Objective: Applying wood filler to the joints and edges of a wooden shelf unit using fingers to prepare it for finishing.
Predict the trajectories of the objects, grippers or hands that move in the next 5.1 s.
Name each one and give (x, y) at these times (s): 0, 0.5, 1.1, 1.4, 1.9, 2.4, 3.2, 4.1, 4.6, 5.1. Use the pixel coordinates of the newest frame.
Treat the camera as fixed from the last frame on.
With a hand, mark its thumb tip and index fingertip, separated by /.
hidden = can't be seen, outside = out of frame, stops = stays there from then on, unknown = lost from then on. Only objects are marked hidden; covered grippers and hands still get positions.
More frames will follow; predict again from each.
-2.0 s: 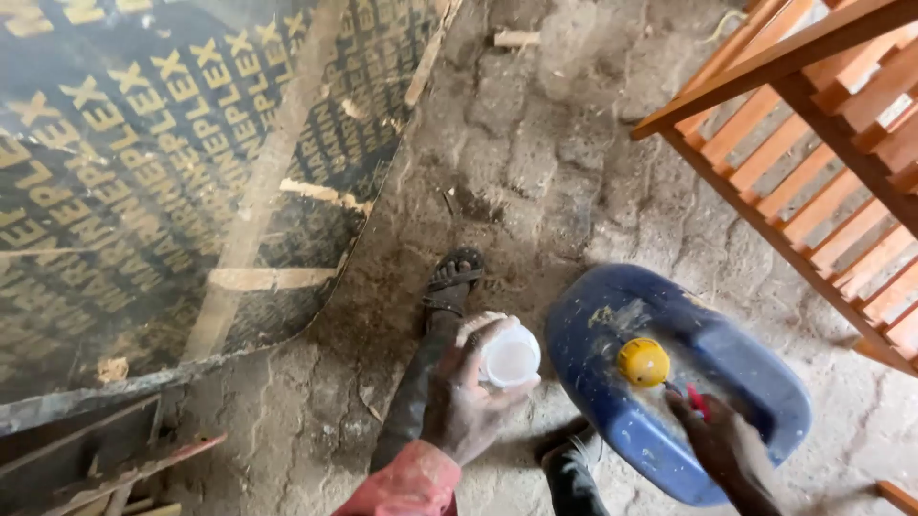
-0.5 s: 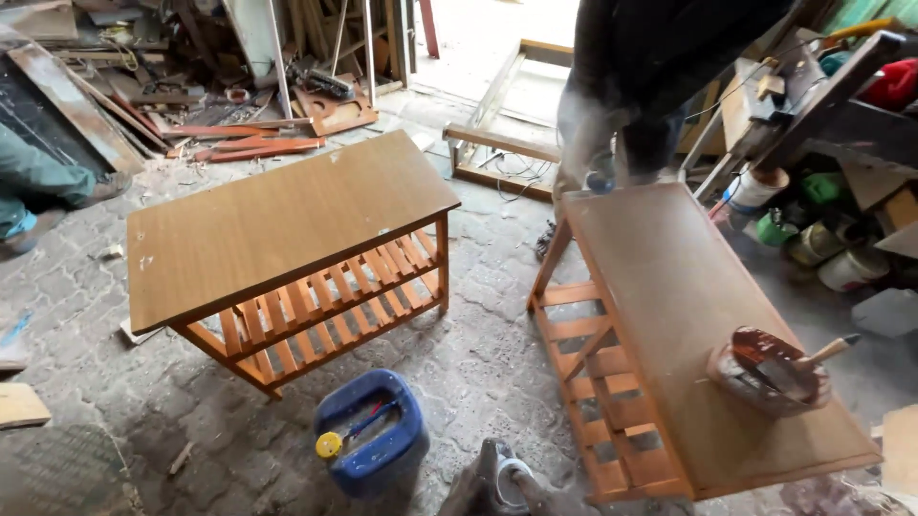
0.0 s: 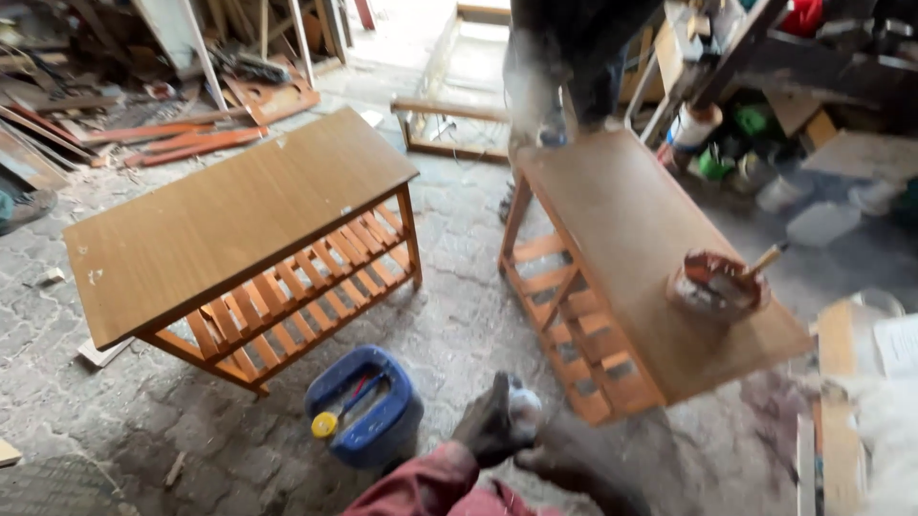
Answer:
small clear plastic cup of white filler: (524, 411) (499, 407) (515, 426) (517, 416) (512, 409) (509, 409) (510, 405) (513, 416) (510, 413) (518, 426)
left hand: (539, 436)/(517, 394) (512, 434)/(496, 385) (523, 452)/(512, 405) (521, 445)/(514, 399) (522, 438)/(506, 396) (523, 438)/(504, 394) (525, 433)/(507, 390) (518, 446)/(506, 406) (521, 444)/(512, 397) (526, 455)/(513, 410)
right hand: (522, 458)/(511, 434) (474, 452)/(484, 406) (493, 453)/(505, 415) (485, 463)/(493, 445) (480, 445)/(483, 434) (480, 441)/(492, 415) (481, 440)/(493, 422) (486, 436)/(485, 408) (486, 429)/(496, 426) (501, 438)/(510, 414)

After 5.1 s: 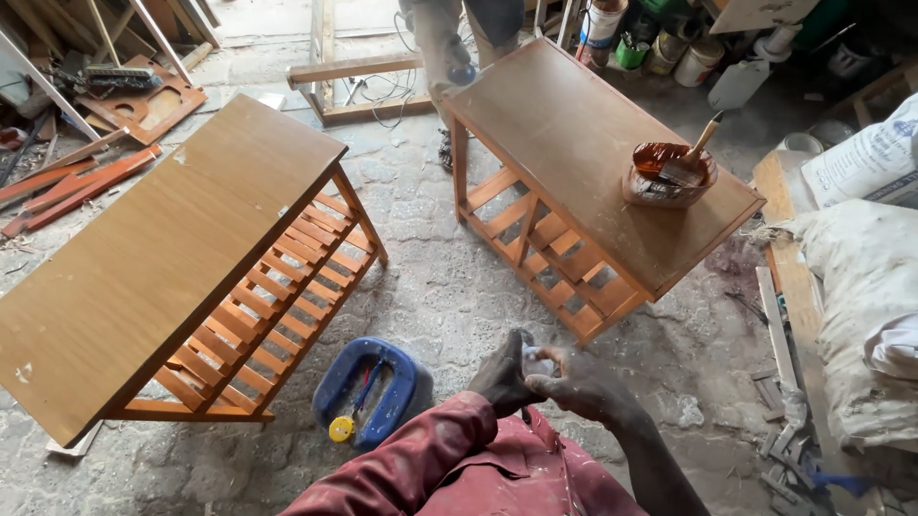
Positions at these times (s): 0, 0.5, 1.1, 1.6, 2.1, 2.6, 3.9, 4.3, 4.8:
small clear plastic cup of white filler: (536, 364) (535, 368) (538, 375) (534, 366) (530, 362) (528, 363) (481, 355) (491, 332) (558, 285)
left hand: (553, 388)/(527, 351) (550, 389)/(531, 351) (548, 395)/(534, 358) (549, 387)/(529, 349) (547, 386)/(526, 348) (544, 387)/(525, 352) (495, 372)/(480, 335) (504, 342)/(492, 312) (566, 282)/(560, 268)
right hand: (528, 383)/(527, 357) (526, 396)/(537, 398) (536, 416)/(549, 420) (533, 402)/(538, 397) (524, 383)/(519, 374) (519, 385)/(513, 358) (481, 380)/(477, 340) (496, 356)/(480, 340) (572, 305)/(549, 296)

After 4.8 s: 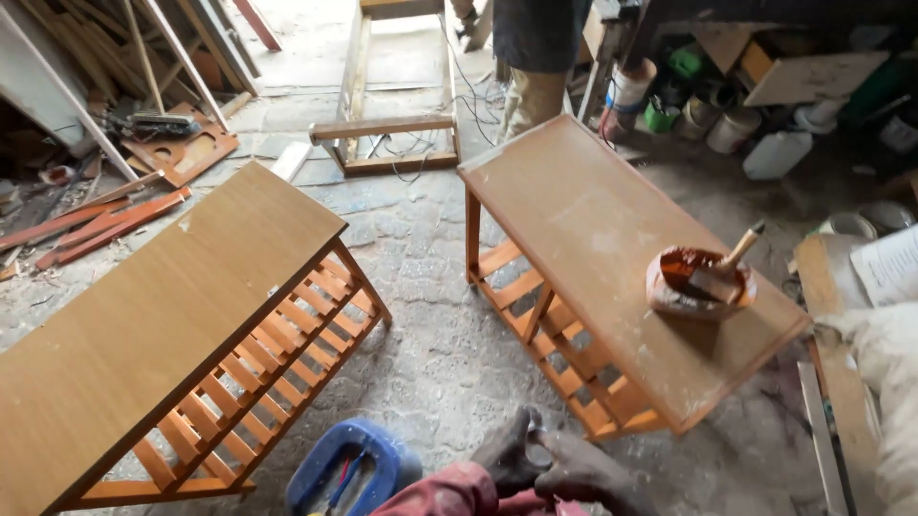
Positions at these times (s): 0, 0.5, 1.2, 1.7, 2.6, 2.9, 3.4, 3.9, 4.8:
small clear plastic cup of white filler: (538, 449) (517, 353) (412, 214) (421, 166) (464, 123) (441, 98) (421, 113) (434, 102) (442, 115)
left hand: (547, 446)/(542, 425) (537, 363)/(516, 340) (421, 217)/(414, 206) (427, 172)/(422, 153) (464, 130)/(470, 116) (439, 102)/(448, 93) (413, 117)/(432, 108) (429, 107)/(443, 100) (436, 117)/(451, 111)
right hand: (548, 489)/(525, 464) (523, 391)/(510, 357) (406, 226)/(407, 219) (417, 175)/(421, 176) (452, 105)/(448, 108) (423, 93)/(428, 94) (396, 90)/(415, 101) (410, 83)/(432, 87) (420, 114)/(441, 128)

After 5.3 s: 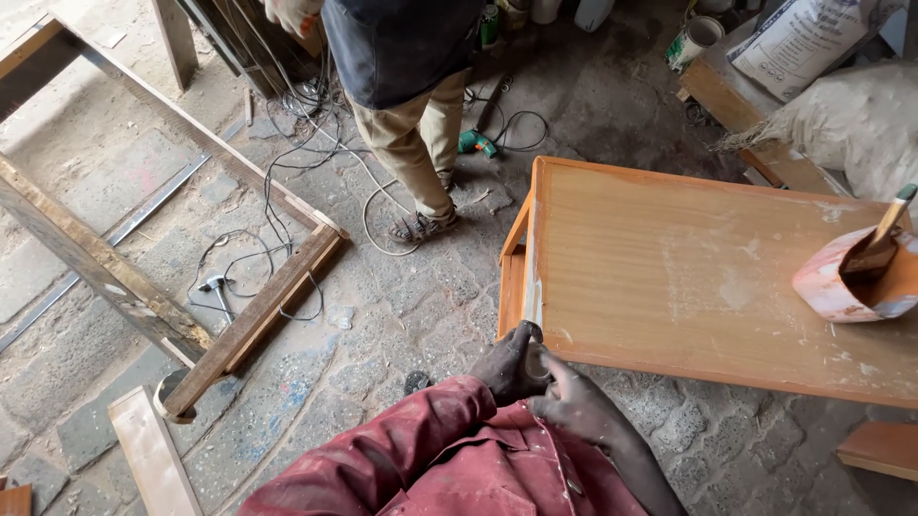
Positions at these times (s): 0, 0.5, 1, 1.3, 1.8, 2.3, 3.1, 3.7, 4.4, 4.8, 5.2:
left hand: (550, 382)/(535, 342) (548, 390)/(536, 350) (547, 391)/(540, 358) (546, 391)/(535, 349) (545, 386)/(533, 349) (544, 388)/(535, 352) (548, 395)/(541, 358) (540, 399)/(540, 356) (544, 389)/(536, 354) (545, 393)/(539, 356) (540, 399)/(538, 353)
right hand: (525, 400)/(535, 359) (538, 406)/(538, 366) (536, 408)/(531, 386) (528, 410)/(536, 367) (534, 399)/(536, 362) (534, 401)/(530, 363) (529, 412)/(542, 377) (529, 423)/(538, 394) (536, 403)/(531, 385) (529, 411)/(531, 387) (526, 417)/(539, 373)

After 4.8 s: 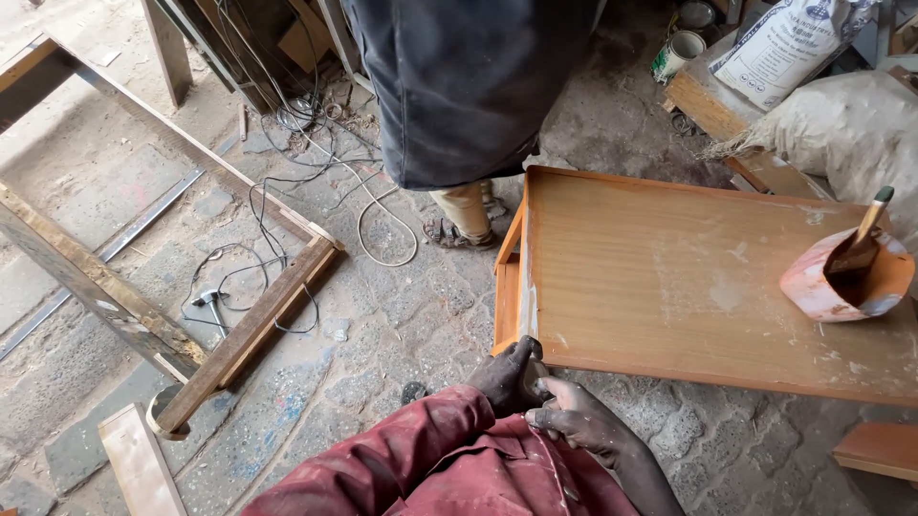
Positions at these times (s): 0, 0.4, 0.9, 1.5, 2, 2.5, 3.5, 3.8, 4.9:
right hand: (527, 413)/(529, 391) (525, 420)/(536, 377) (528, 410)/(540, 372) (523, 408)/(545, 371) (539, 381)/(539, 372) (537, 402)/(529, 381) (533, 420)/(530, 377) (525, 415)/(526, 375) (521, 404)/(528, 360)

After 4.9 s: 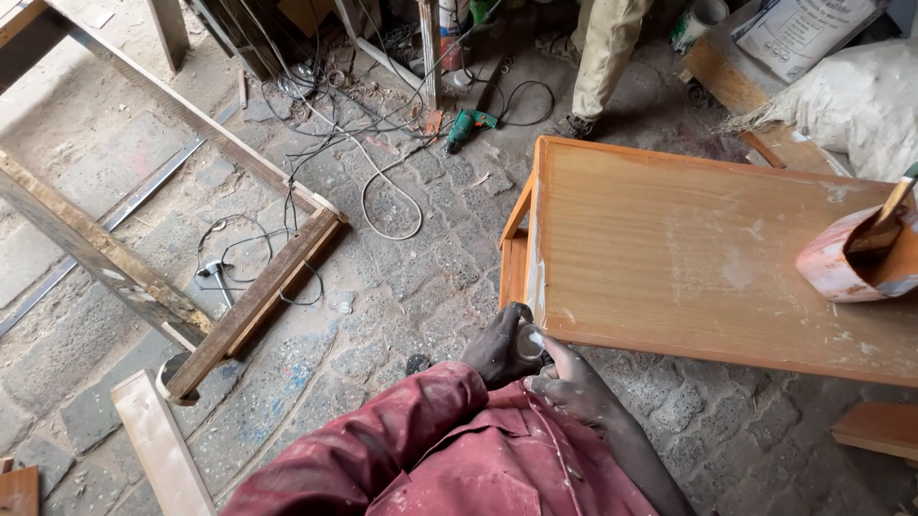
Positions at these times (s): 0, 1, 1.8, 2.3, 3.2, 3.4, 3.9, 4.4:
small clear plastic cup of white filler: (529, 341) (542, 365) (543, 323) (557, 296) (563, 329) (562, 333) (555, 334) (552, 341)
left hand: (543, 363)/(527, 322) (551, 384)/(542, 345) (556, 348)/(537, 305) (556, 317)/(559, 271) (571, 345)/(569, 302) (568, 354)/(564, 309) (557, 359)/(553, 314) (551, 365)/(558, 317)
right hand: (524, 379)/(531, 335) (538, 408)/(546, 390) (543, 373)/(549, 320) (540, 351)/(556, 311) (541, 378)/(565, 374) (533, 378)/(539, 363) (552, 385)/(559, 332) (560, 393)/(551, 369)

